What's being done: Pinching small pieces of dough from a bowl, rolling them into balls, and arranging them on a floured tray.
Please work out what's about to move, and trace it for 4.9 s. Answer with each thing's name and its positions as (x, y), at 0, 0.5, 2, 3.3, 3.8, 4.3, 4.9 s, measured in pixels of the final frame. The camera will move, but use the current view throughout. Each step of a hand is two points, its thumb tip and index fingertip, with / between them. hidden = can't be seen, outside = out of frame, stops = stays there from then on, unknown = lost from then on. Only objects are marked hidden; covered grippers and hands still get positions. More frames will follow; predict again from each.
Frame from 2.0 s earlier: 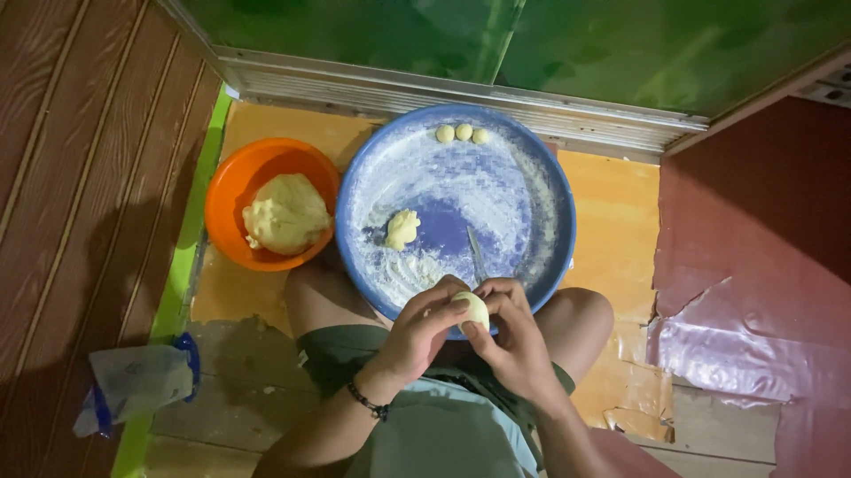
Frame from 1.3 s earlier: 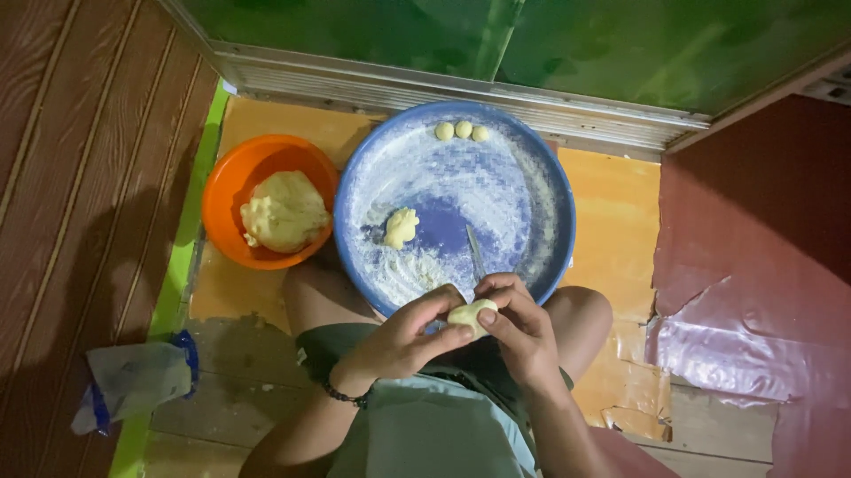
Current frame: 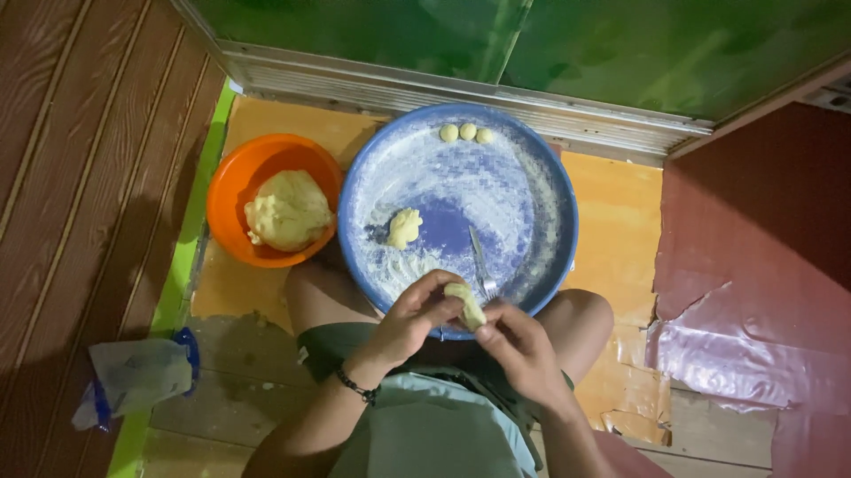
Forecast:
small pale yellow dough piece: (465, 304) (458, 285) (471, 298) (478, 299) (465, 304) (473, 301) (466, 299)
left hand: (457, 306)/(467, 291) (436, 289)/(446, 280) (463, 295)/(467, 292) (466, 309)/(471, 285) (452, 304)/(460, 282) (462, 300)/(474, 296) (467, 305)/(465, 292)
right hand: (483, 333)/(476, 329) (464, 333)/(472, 285) (492, 302)/(481, 284) (496, 300)/(499, 282) (483, 308)/(473, 299) (483, 301)/(484, 283) (477, 306)/(481, 293)

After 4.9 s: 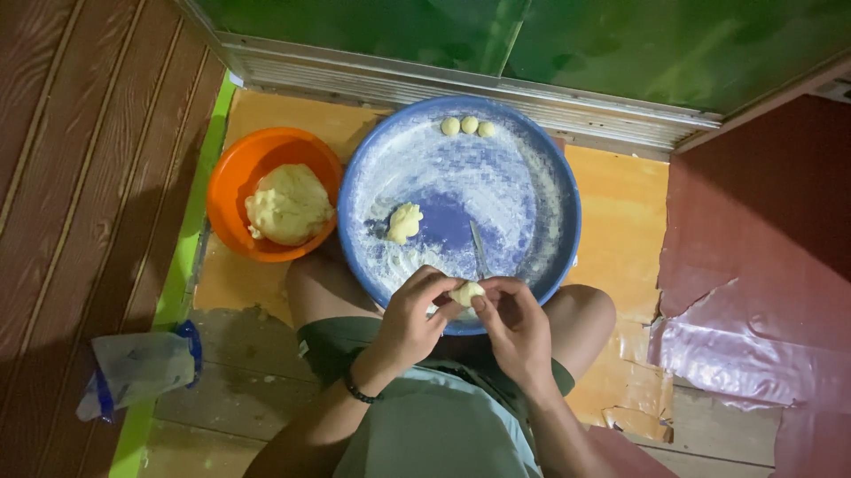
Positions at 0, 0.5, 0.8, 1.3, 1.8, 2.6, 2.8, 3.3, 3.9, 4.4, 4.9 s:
small pale yellow dough piece: (467, 293) (462, 299) (463, 301) (467, 297) (467, 302) (477, 291) (472, 289) (470, 285) (473, 291) (462, 279) (467, 276)
left hand: (467, 299)/(466, 287) (461, 305)/(465, 285) (455, 307)/(464, 279) (460, 301)/(463, 284) (453, 297)/(463, 302) (459, 298)/(472, 283) (461, 296)/(471, 263) (462, 305)/(467, 279) (455, 289)/(465, 278) (450, 280)/(459, 263) (455, 280)/(457, 265)
right hand: (478, 300)/(482, 287) (481, 297)/(475, 288) (483, 300)/(482, 286) (464, 312)/(466, 285) (479, 307)/(477, 287) (499, 293)/(508, 281) (495, 285)/(490, 279) (475, 296)/(479, 281) (490, 291)/(492, 273) (472, 295)/(470, 272) (478, 286)/(478, 269)

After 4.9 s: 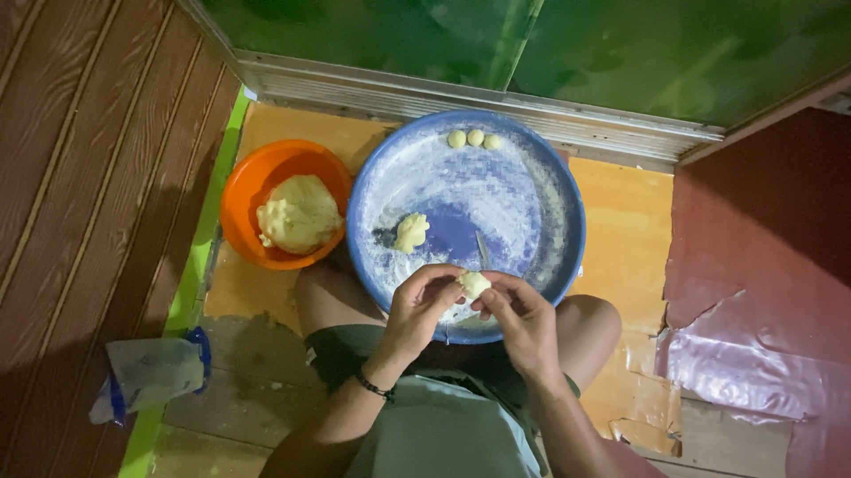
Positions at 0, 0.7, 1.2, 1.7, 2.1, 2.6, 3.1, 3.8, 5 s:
small pale yellow dough piece: (473, 284) (482, 288) (470, 296) (476, 288) (481, 286) (476, 298) (477, 298) (473, 298) (487, 320)
left hand: (461, 288)/(463, 274) (468, 300)/(464, 294) (457, 299)/(461, 286) (465, 295)/(464, 281) (470, 294)/(470, 275) (461, 290)/(464, 282) (463, 296)/(466, 289) (457, 287)/(459, 279) (391, 238)/(449, 222)
right hand: (484, 294)/(484, 278) (502, 308)/(475, 288) (473, 316)/(473, 286) (479, 292)/(483, 283) (490, 295)/(489, 277) (484, 308)/(486, 281) (493, 306)/(490, 281) (479, 311)/(482, 283) (499, 323)/(501, 305)

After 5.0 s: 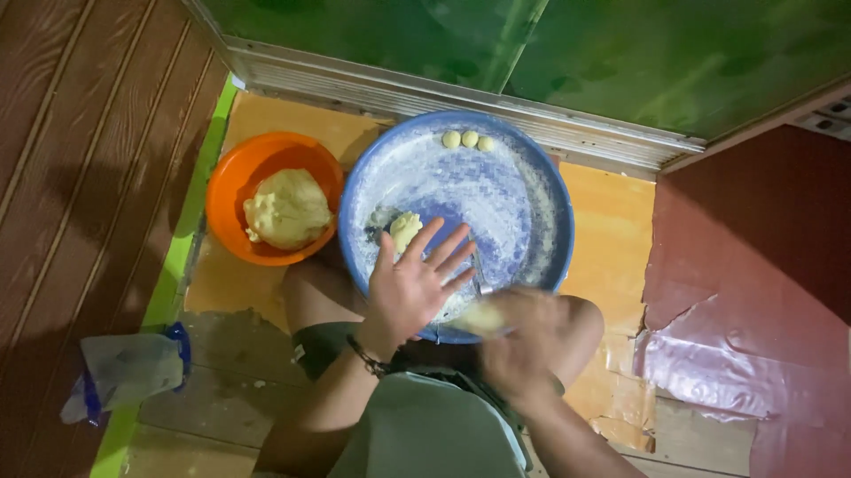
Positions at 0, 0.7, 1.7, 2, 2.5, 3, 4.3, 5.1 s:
small pale yellow dough piece: (479, 317) (442, 298) (450, 313) (434, 316) (443, 310) (449, 297) hidden hidden
left hand: (382, 233)/(441, 218) (411, 230)/(477, 245) (426, 254)/(490, 278) (409, 245)/(473, 267) (431, 245)/(481, 259) (446, 248)/(472, 260) (473, 289)/(515, 271) (443, 237)/(488, 227)
right hand: (490, 320)/(493, 302) (432, 360)/(437, 353) (463, 349)/(473, 350) (432, 364)/(445, 359) (443, 348)/(457, 347) (514, 337)/(532, 338) (455, 323)/(457, 280) (400, 326)/(416, 246)

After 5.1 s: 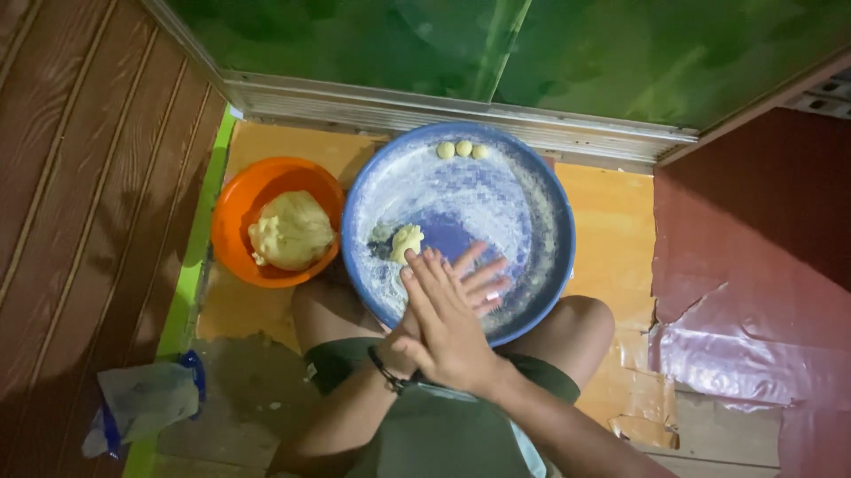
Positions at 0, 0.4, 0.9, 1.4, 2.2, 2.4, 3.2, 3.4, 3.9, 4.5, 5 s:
small pale yellow dough piece: hidden hidden hidden hidden hidden hidden (421, 291) (420, 281) (428, 293) (617, 360) (416, 295)
left hand: (435, 250)/(479, 239) (423, 256)/(471, 245) (423, 268)/(477, 250) (424, 287)/(477, 266) (477, 304)/(490, 266) (435, 269)/(485, 257) (423, 257)/(442, 244) (422, 244)/(438, 214) (431, 265)/(448, 219) (389, 234)/(433, 220) (393, 245)/(437, 242)
right hand: (397, 339)/(408, 261) (380, 328)/(386, 254) (423, 336)/(426, 270) (419, 372)/(419, 296) (443, 332)/(456, 261) (414, 365)/(421, 294) (526, 300)/(515, 292) (506, 316)/(495, 305) (460, 321)/(459, 288) (612, 374)/(623, 350) (449, 344)/(432, 311)

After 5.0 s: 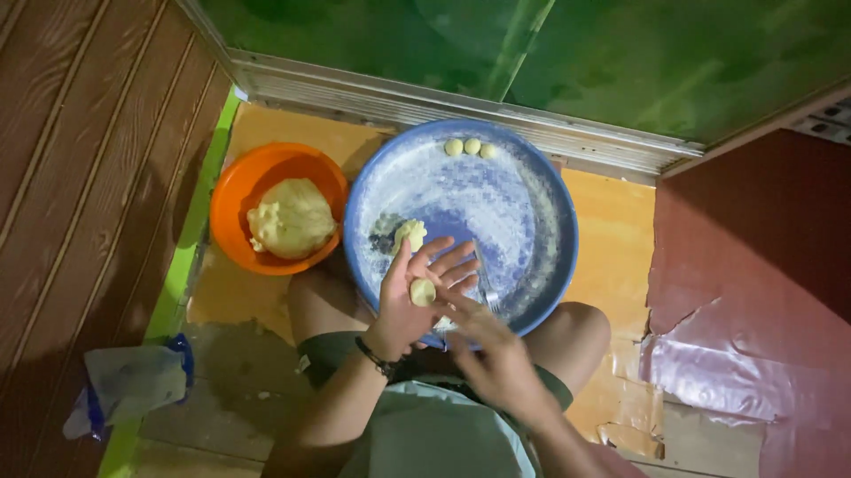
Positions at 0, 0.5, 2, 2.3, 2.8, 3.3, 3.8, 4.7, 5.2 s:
small pale yellow dough piece: (423, 292) (454, 309) (451, 323) (451, 331) (475, 332) (475, 321) (475, 309) (464, 306) hidden
left hand: (402, 241)/(447, 240) (424, 245)/(480, 252) (430, 295)/(488, 240) (416, 299)/(475, 232) (481, 311)/(532, 262) (496, 291)/(521, 249) (476, 297)/(537, 251) (483, 265)/(528, 262) (488, 281)/(536, 284)
right hand: (456, 342)/(440, 309) (464, 360)/(468, 357) (453, 367)/(470, 370) (455, 372)/(479, 372) (472, 363)/(485, 368) (456, 343)/(460, 340) (459, 357)/(465, 344) (465, 340)/(468, 347) (460, 343)/(458, 338)

